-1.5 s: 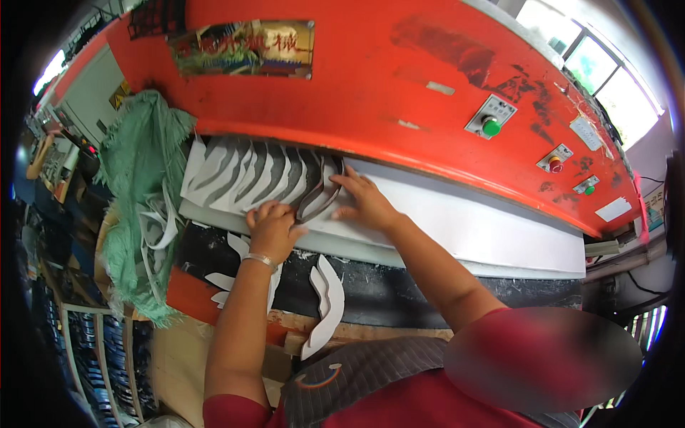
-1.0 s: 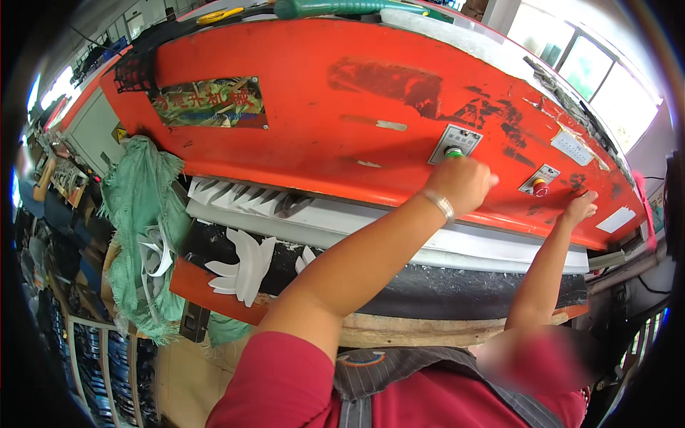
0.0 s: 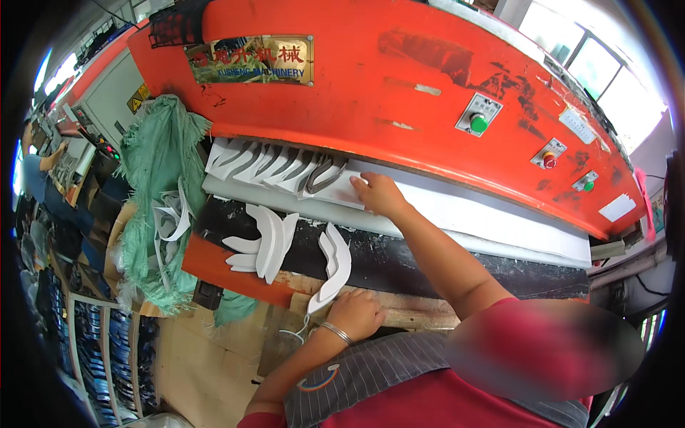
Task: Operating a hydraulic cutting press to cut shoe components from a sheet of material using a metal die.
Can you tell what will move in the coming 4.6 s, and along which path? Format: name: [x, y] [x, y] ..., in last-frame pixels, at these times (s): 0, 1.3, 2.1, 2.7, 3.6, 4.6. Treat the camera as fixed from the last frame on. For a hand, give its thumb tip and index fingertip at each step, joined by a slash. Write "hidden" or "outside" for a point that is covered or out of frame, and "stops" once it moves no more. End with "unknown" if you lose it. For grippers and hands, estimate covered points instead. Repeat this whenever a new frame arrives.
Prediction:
curved metal cutting die: [325, 175] [344, 198] [339, 160] [339, 160] [351, 231] [379, 356]
stack of curved white cut pieces: [336, 267] [336, 267] [336, 267] [336, 267] [283, 324] [304, 309]
left hand: [383, 313]/[375, 310] [325, 245]/[317, 235] [503, 142]/[480, 148] [397, 283]/[385, 284] [355, 314]/[322, 269] [368, 370]/[360, 335]
right hand: [349, 179]/[359, 181] [361, 200]/[365, 183] [591, 176]/[599, 184] [484, 163]/[501, 138] [372, 249]/[353, 223] [386, 338]/[366, 316]

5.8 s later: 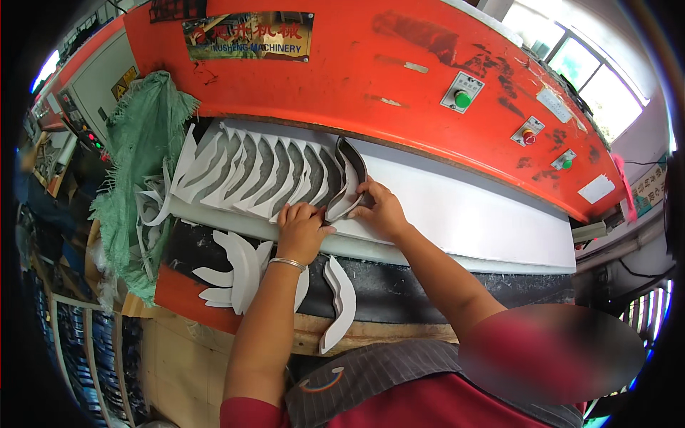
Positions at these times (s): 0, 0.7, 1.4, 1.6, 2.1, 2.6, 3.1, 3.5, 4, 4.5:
curved metal cutting die: [348, 180] [353, 167] [358, 153] [358, 153] [344, 180] [369, 190] [371, 185] [374, 160] stops
stack of curved white cut pieces: [342, 303] [342, 303] [342, 303] [342, 303] [342, 303] [342, 303] [342, 303] [342, 303] [342, 303] [347, 252]
left hand: [332, 232]/[322, 218] [387, 190]/[374, 156] [415, 265]/[402, 271] [404, 272]/[393, 273] [399, 323]/[393, 323] [359, 244]/[341, 217] [357, 236]/[341, 216] [460, 153]/[445, 146] [434, 237]/[417, 245] [405, 284]/[396, 286]
right hand: [350, 217]/[360, 192] [470, 179]/[489, 160] [565, 152]/[575, 150] [466, 141]/[472, 125] [351, 174]/[365, 177] [379, 199]/[384, 181] [377, 191]/[383, 175] [570, 154]/[574, 158] [574, 157]/[575, 156] [355, 219]/[347, 197]

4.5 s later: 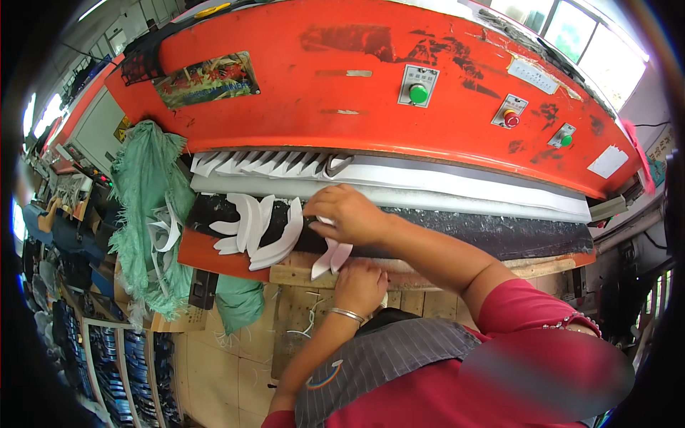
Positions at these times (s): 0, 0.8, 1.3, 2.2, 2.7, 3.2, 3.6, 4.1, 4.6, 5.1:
curved metal cutting die: [336, 166] [359, 307] [345, 319] [359, 204] [357, 199] [368, 191] [368, 191] [368, 191] [355, 209] [379, 209]
stack of curved white cut pieces: [335, 246] [326, 292] stops
left hand: [384, 277]/[376, 278] [371, 324]/[338, 266] [353, 342]/[325, 303] [343, 249]/[330, 227] [343, 244]/[334, 231] [355, 208]/[346, 186] [443, 128]/[424, 147] [418, 300]/[406, 308] [410, 337]/[401, 343] [372, 262]/[355, 244]
right hand: [320, 224]/[310, 205] [379, 318]/[356, 303] [365, 308]/[360, 282] [371, 222]/[371, 209] [368, 225]/[370, 207] [465, 179]/[473, 157] [572, 133]/[583, 133] [463, 163]/[464, 147] [362, 201]/[375, 199] [391, 211]/[389, 198]

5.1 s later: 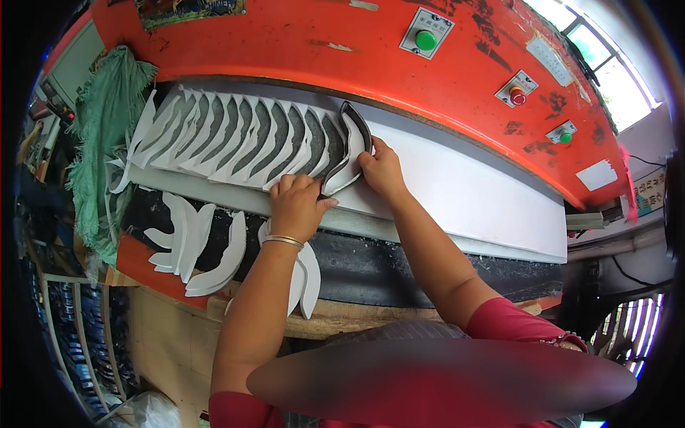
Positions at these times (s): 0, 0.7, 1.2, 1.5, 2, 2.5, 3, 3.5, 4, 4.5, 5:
curved metal cutting die: [351, 150] [348, 144] [348, 144] [348, 144] [347, 146] [358, 238] [358, 289] [418, 249] [377, 161] [371, 161] [380, 155]
stack of curved white cut pieces: hidden hidden hidden hidden hidden hidden [343, 290] [320, 252] [314, 268] stops
left hand: [334, 205]/[319, 183] [338, 182]/[323, 154] [419, 119]/[400, 125] [394, 266]/[382, 270] [374, 281]/[366, 285] [352, 291]/[295, 227] [368, 308]/[341, 262] [318, 287]/[310, 277] [343, 213]/[333, 188] [347, 213]/[340, 192] [390, 154]/[384, 128]
right hand: [363, 155]/[364, 142] [459, 126]/[460, 116] [566, 132]/[577, 139] [545, 120]/[556, 113] [372, 157]/[356, 139] [384, 258]/[351, 221] [380, 306]/[379, 269] [426, 243]/[412, 207] [375, 194]/[382, 177] [369, 199]/[377, 181] [533, 148]/[547, 140]

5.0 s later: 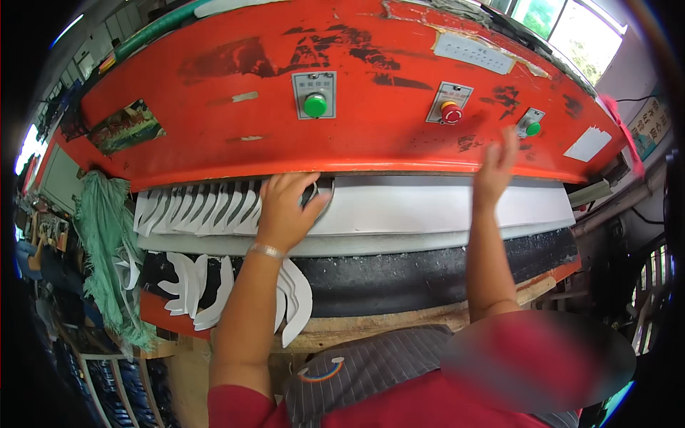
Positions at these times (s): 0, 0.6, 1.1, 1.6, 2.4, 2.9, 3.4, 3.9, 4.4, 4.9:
curved metal cutting die: [319, 195] [319, 195] [319, 195] [331, 211] [337, 206] [331, 212] [331, 212] [333, 203] [335, 205] [342, 339]
left hand: [327, 199]/[316, 176] [362, 300]/[352, 303] [362, 323]/[351, 322] [326, 272]/[311, 251] [331, 249]/[319, 231] [349, 138]/[337, 145] [372, 325]/[366, 320] [367, 332]/[362, 329] [342, 338]/[339, 322] [350, 351]/[349, 317]
right hand: [487, 143]/[503, 128] [523, 125]/[537, 118] [336, 206]/[343, 207] [349, 208]/[350, 194] [349, 201]/[353, 183] [544, 115]/[559, 115] [487, 142]/[508, 128] [325, 237]/[311, 226] [344, 228]/[328, 224] [355, 352]/[336, 330]

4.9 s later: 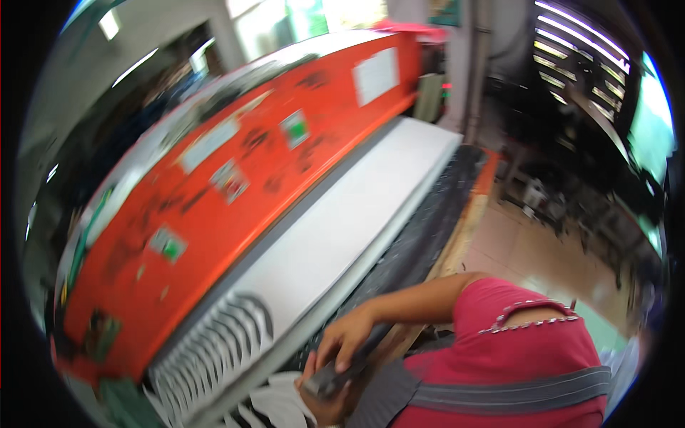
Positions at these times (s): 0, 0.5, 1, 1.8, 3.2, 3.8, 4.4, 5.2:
curved metal cutting die: [332, 377] [350, 318] [387, 282] [261, 287] [254, 297] [254, 297] [271, 278] [274, 282]
stack of curved white cut pieces: hidden hidden [346, 316] [319, 358] stops
left hand: [353, 380]/[322, 359] [371, 314]/[364, 302] [338, 330]/[325, 326] [290, 321]/[274, 318] [323, 313]/[323, 318] [371, 342]/[368, 344] [302, 325]/[273, 318] [301, 315]/[283, 309]
right hand: [344, 375]/[321, 375] [356, 317]/[336, 307] [377, 277]/[359, 280] [289, 295]/[277, 282] [333, 230]/[324, 206] [381, 340]/[372, 332] [278, 267]/[276, 260] [282, 261]/[280, 249]

